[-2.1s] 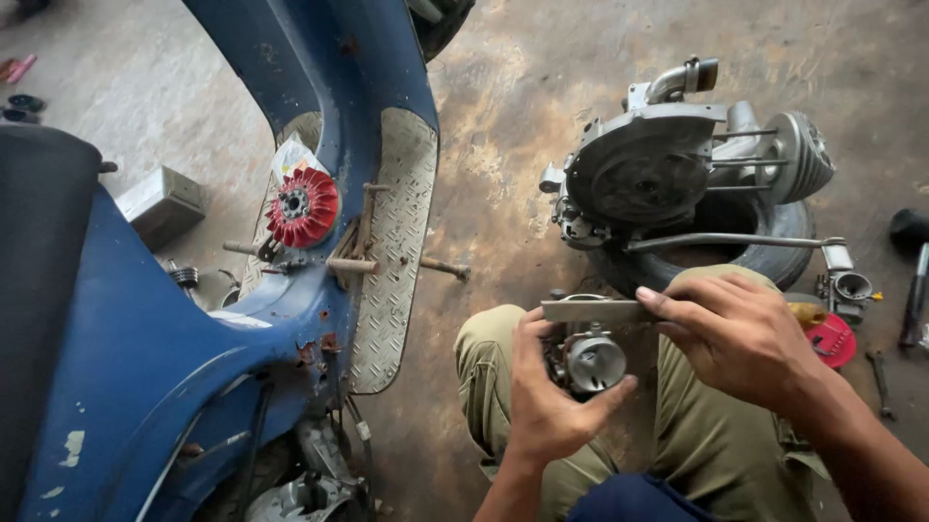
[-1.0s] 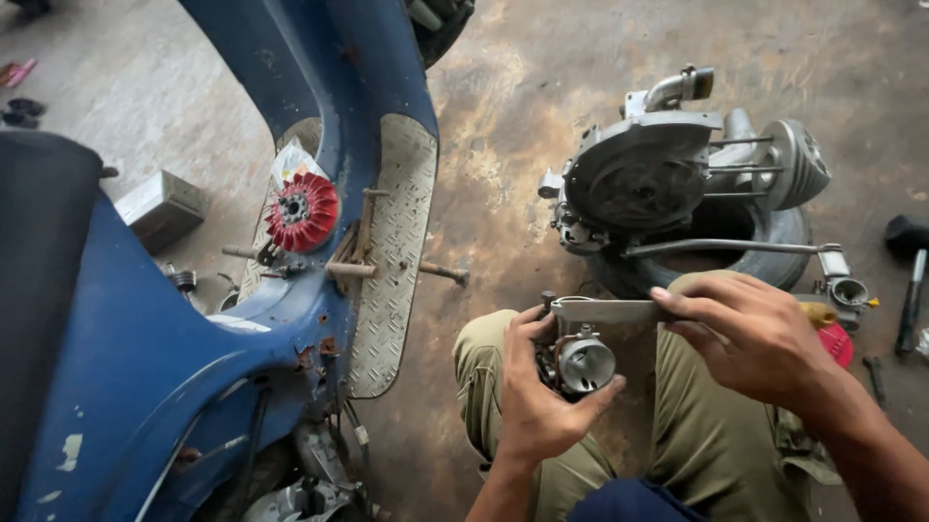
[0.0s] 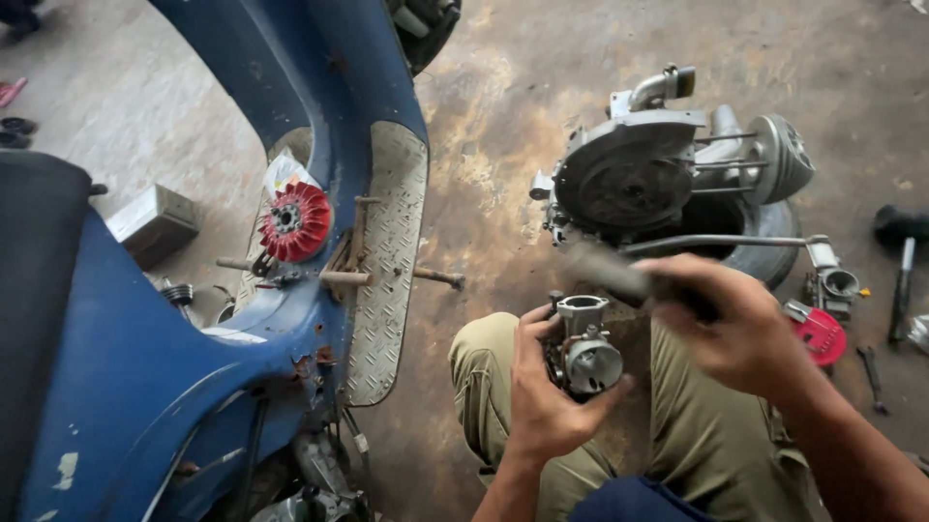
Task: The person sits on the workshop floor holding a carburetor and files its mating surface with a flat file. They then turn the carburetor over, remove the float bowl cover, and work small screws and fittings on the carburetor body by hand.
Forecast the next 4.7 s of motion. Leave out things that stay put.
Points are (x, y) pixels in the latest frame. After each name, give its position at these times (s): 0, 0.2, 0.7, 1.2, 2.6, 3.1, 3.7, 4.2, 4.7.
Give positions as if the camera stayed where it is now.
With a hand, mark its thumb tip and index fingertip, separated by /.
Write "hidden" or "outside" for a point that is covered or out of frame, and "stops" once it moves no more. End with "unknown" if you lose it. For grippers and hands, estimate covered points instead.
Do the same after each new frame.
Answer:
silver carburetor body: (586, 351) (587, 353) (590, 357) (565, 357) (567, 364) (574, 369) (577, 359) (573, 365) (557, 367)
flat file with yellow handle: (642, 286) (666, 259) (610, 283) (658, 256) (656, 317) (630, 320) (663, 270) (619, 287) (645, 327)
left hand: (627, 385)/(563, 321) (627, 390)/(566, 322) (630, 394)/(572, 320) (598, 403)/(560, 322) (594, 409)/(557, 325) (603, 407)/(570, 329) (604, 405)/(562, 322) (603, 409)/(567, 329) (577, 402)/(548, 324)
right hand: (663, 316)/(645, 271) (674, 298)/(661, 256) (582, 324)/(584, 292) (664, 288)/(638, 261) (675, 333)/(667, 308) (647, 338)/(630, 308) (676, 293)/(670, 258) (600, 329)/(605, 292) (658, 350)/(648, 313)

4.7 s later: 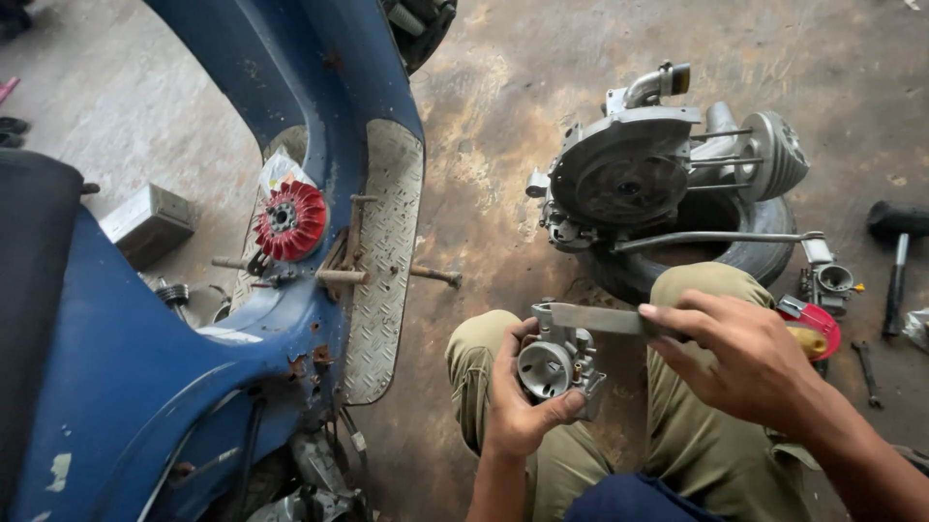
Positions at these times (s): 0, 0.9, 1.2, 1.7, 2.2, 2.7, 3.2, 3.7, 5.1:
silver carburetor body: (557, 362) (568, 366) (570, 365) (574, 362) (588, 364) (564, 359) (576, 364) (589, 362) (583, 361)
flat file with yellow handle: (646, 323) (655, 318) (662, 317) (706, 283) (631, 288) (671, 322) (679, 319) (638, 314) (656, 318)
left hand: (578, 398)/(549, 320) (595, 407)/(564, 324) (594, 404)/(558, 323) (596, 407)/(559, 323) (625, 410)/(579, 327) (586, 388)/(560, 321) (600, 399)/(573, 327) (626, 393)/(581, 324) (616, 399)/(573, 324)
right hand: (659, 346)/(649, 309) (671, 333)/(661, 310) (679, 332)/(670, 310) (706, 309)/(719, 264) (604, 331)/(611, 289) (682, 348)/(670, 303) (697, 339)/(679, 306) (654, 339)/(644, 302) (660, 342)/(659, 302)

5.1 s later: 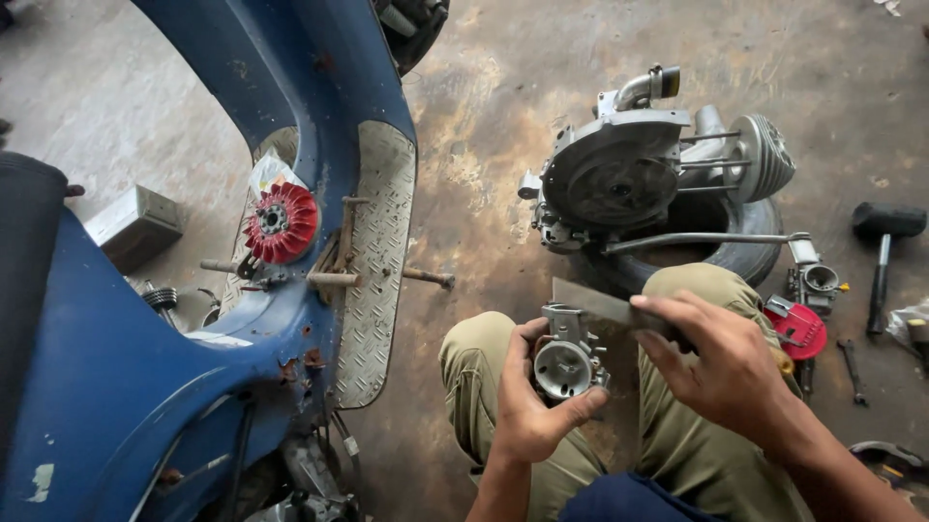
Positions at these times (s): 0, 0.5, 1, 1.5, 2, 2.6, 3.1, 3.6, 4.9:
silver carburetor body: (568, 360) (566, 363) (585, 362) (580, 362) (558, 355) (564, 344) (572, 341) (563, 326) (554, 310)
flat file with yellow handle: (639, 316) (643, 326) (620, 309) (608, 289) (635, 286) (621, 304) (631, 300) (632, 287) (615, 285)
left hand: (599, 397)/(558, 324) (601, 398)/(559, 324) (618, 399)/(572, 322) (612, 404)/(569, 322) (587, 385)/(544, 328) (593, 366)/(555, 329) (609, 373)/(562, 320) (622, 375)/(542, 293) (550, 312)/(542, 288)
right hand: (643, 340)/(642, 301) (655, 348)/(643, 312) (631, 336)/(625, 296) (588, 327)/(601, 296) (628, 325)/(619, 317) (600, 327)/(601, 336) (600, 322)/(606, 331) (606, 305)/(600, 284) (575, 308)/(568, 281)

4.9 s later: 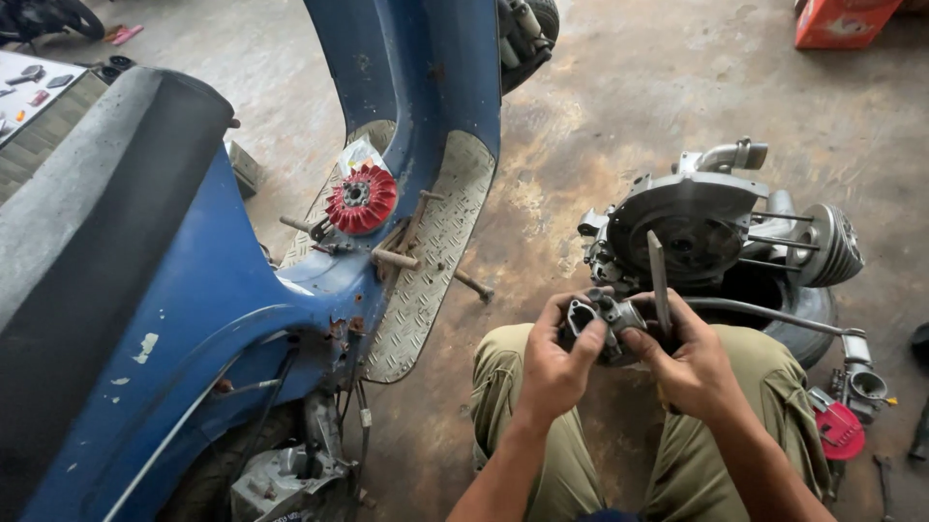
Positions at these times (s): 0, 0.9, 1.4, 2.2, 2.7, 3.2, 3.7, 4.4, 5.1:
silver carburetor body: (602, 325) (589, 339) (590, 341) (606, 330) (610, 318) (608, 313) (639, 312) (643, 330) (637, 321)
flat file with yellow handle: (663, 316) (637, 316) (659, 328) (687, 315) (682, 312) (682, 307) (712, 304) (696, 314) (689, 314)
left hand: (604, 321)/(596, 301) (549, 308)/(561, 321) (536, 311)/(563, 304) (594, 374)/(577, 301) (602, 367)/(577, 294) (618, 360)/(582, 291) (655, 363)/(617, 291) (617, 336)/(617, 316) (608, 321)/(619, 316)
right hand: (619, 330)/(618, 303) (603, 352)/(610, 320) (618, 355)/(623, 320) (646, 339)/(642, 302) (647, 325)/(639, 298) (649, 311)/(643, 295) (680, 299)/(674, 288) (685, 313)/(669, 306) (654, 346)/(658, 293)

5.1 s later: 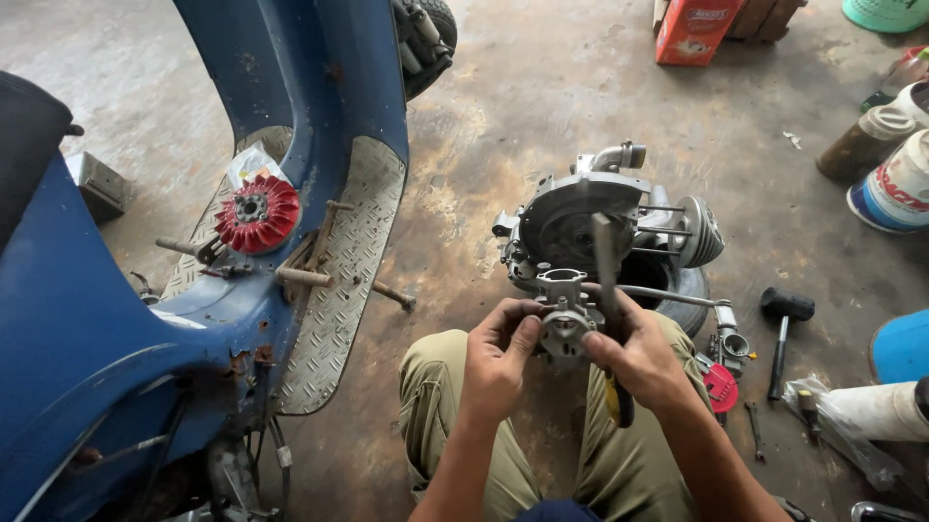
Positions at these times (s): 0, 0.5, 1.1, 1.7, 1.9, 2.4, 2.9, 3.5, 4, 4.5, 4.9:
silver carburetor body: (565, 316) (569, 321) (566, 320) (560, 324) (573, 313) (584, 304) (582, 302) (563, 313) (649, 311) (728, 310) (721, 321)
flat file with yellow handle: (610, 304) (612, 306) (612, 309) (615, 309) (621, 304) (627, 296) (625, 294) (623, 306) (802, 367) (763, 424) (737, 440)
left hand: (538, 319)/(548, 313) (543, 320)/(548, 315) (540, 317)/(549, 315) (532, 309)/(542, 327) (513, 302)/(530, 295) (559, 358)/(545, 324) (546, 345)/(544, 343) (537, 343)/(526, 287) (671, 335)/(628, 262) (751, 324)/(709, 275) (752, 331)/(709, 286)
right hand: (582, 338)/(580, 287) (597, 330)/(585, 296) (597, 325)/(584, 295) (581, 343)/(577, 288) (605, 319)/(591, 289) (622, 299)/(603, 304) (618, 295)/(606, 302) (578, 341)/(583, 282) (784, 347)/(764, 309) (746, 423)/(763, 427) (730, 440)/(743, 444)

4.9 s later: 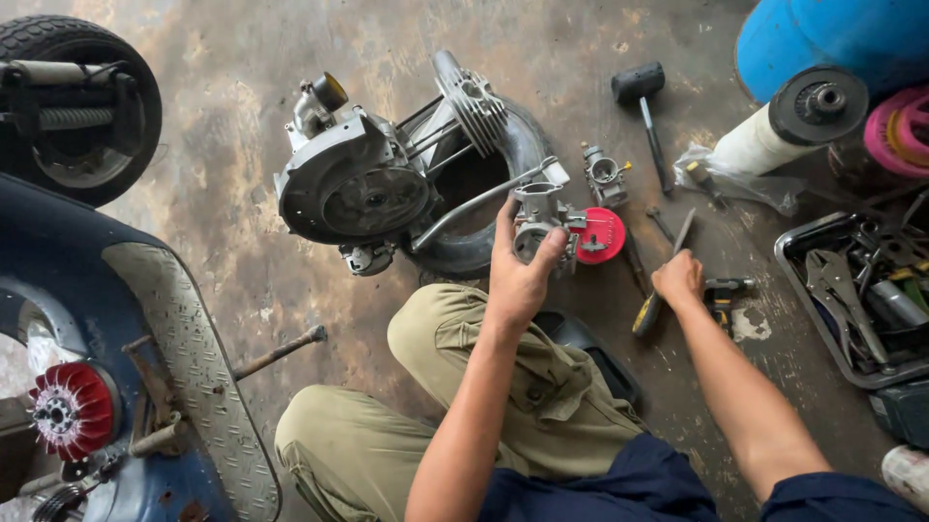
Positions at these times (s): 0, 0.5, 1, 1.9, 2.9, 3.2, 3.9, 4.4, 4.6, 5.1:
silver carburetor body: (543, 229) (539, 228) (523, 225) (362, 325) (338, 328) (316, 310) (305, 289) (344, 330) (371, 362) (381, 365)
flat file with yellow handle: (669, 267) (681, 307) stops
small metal carburetor cap: (592, 244) (590, 244) (589, 222) hidden outside hidden hidden hidden hidden outside
left hand: (567, 233)/(522, 190) (563, 232)/(521, 193) (553, 243)/(502, 188) (422, 377)/(319, 263) (414, 347)/(273, 290) (392, 331)/(231, 261) (389, 316)/(203, 217) (413, 357)/(286, 287) (436, 378)/(319, 327) (450, 378)/(328, 338)
right hand: (665, 269)/(679, 264) (591, 243)/(600, 235) (601, 214)/(609, 211) (343, 265)/(352, 257) (326, 265)/(315, 253) (343, 219)/(292, 214) (368, 220)/(274, 196) (378, 293)/(340, 292) (363, 340)/(353, 340) (376, 362)/(328, 352)

